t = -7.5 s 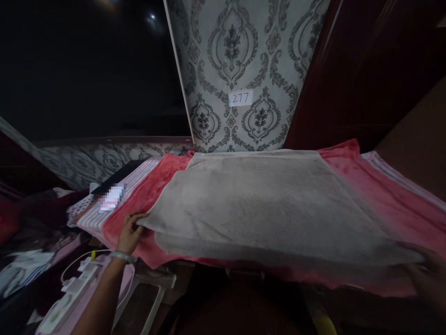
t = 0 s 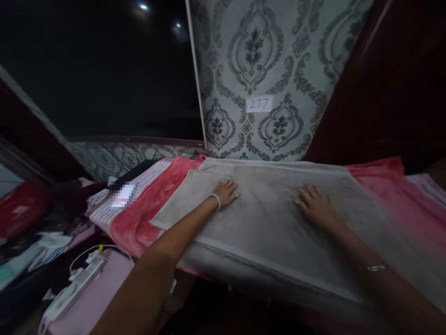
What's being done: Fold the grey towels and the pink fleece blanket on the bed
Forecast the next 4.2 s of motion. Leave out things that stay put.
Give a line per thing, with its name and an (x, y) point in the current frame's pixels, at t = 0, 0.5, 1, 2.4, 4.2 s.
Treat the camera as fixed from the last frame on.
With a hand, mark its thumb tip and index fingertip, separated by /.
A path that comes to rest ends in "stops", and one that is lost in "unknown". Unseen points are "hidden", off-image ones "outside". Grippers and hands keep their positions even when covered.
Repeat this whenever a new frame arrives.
grey towel: (272, 214) (272, 214) (272, 214) (272, 214) (277, 225)
left hand: (237, 196)/(237, 187) (199, 179)/(198, 173) (220, 177)/(217, 171) (258, 187)/(259, 178) (202, 180)/(205, 180)

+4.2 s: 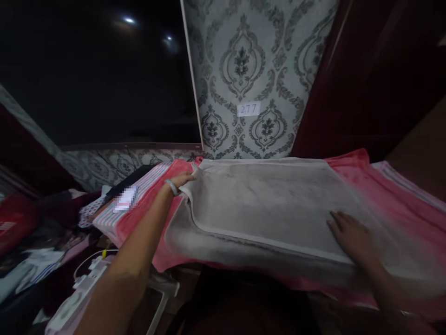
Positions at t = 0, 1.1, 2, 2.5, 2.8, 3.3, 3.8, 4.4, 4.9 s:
left hand: (204, 176)/(206, 177) (261, 234)/(269, 223) (290, 236)/(290, 236) (256, 194)/(261, 187) (254, 201)/(255, 191) (272, 240)/(278, 221) (257, 231)/(259, 215) (248, 235)/(253, 215) (249, 228)/(253, 213)
right hand: (328, 221)/(328, 213) (262, 183)/(263, 176) (280, 185)/(277, 174) (255, 202)/(252, 190) (259, 205)/(252, 195) (262, 183)/(258, 176) (239, 194)/(232, 187) (236, 176)/(232, 172) (274, 183)/(274, 176)

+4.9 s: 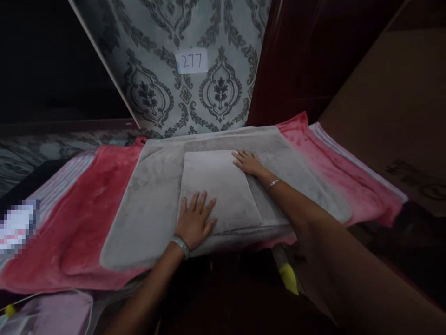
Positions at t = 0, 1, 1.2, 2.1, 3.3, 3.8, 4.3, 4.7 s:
grey towel: (238, 188) (238, 188) (238, 188) (235, 187) (225, 190) stops
left hand: (212, 220)/(215, 202) (235, 160)/(233, 152) (235, 157)/(231, 149) (248, 189)/(244, 173) (209, 171)/(208, 169) (202, 176)/(202, 170) (199, 184)/(199, 166) (221, 188)/(223, 177)
right hand: (233, 163)/(232, 155) (226, 213)/(223, 194) (228, 212)/(224, 193) (314, 187)/(313, 186) (205, 201)/(198, 191) (207, 199)/(200, 193) (228, 207)/(222, 196) (221, 212)/(216, 195)

